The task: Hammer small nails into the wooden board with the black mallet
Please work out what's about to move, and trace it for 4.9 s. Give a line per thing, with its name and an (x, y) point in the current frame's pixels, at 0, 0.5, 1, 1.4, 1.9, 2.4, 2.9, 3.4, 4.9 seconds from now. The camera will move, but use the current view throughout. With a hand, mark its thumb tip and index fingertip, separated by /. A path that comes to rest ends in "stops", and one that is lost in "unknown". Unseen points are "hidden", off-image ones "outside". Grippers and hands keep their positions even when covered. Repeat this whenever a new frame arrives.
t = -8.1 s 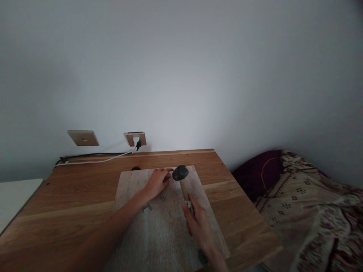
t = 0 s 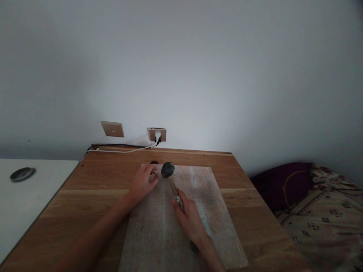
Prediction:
black mallet with wooden handle: (176, 196) (184, 200) (182, 200) (180, 201) (175, 199) (168, 196) (203, 218) (195, 207) (195, 207)
left hand: (156, 178)/(159, 173) (158, 186)/(164, 187) (154, 175)/(161, 176) (157, 176)/(160, 178) (157, 176)/(161, 171) (154, 177)/(158, 168) (160, 175)/(160, 167) (139, 204)/(141, 197) (127, 216)/(133, 208)
right hand: (173, 199)/(172, 190) (182, 203)/(181, 195) unknown

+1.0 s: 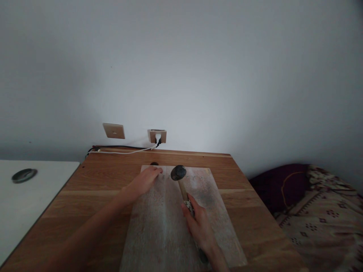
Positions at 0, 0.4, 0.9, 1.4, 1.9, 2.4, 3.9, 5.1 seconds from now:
black mallet with wooden handle: (182, 199) (181, 199) (175, 197) (169, 195) (202, 215) (194, 205) stops
left hand: (154, 176)/(161, 177) (157, 177)/(159, 179) (157, 177)/(160, 172) (154, 178)/(158, 169) (160, 176)/(160, 168) (139, 205)/(142, 197) (127, 217)/(133, 209) (154, 172)/(153, 171)

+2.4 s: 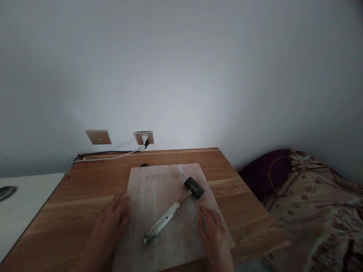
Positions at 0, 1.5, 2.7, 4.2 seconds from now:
left hand: (130, 207)/(132, 200) (119, 221)/(125, 213) (144, 173)/(143, 173) (143, 161)/(142, 169)
right hand: (199, 216)/(196, 208) (184, 214)/(180, 201) (184, 159)/(181, 161) (171, 162)/(172, 168)

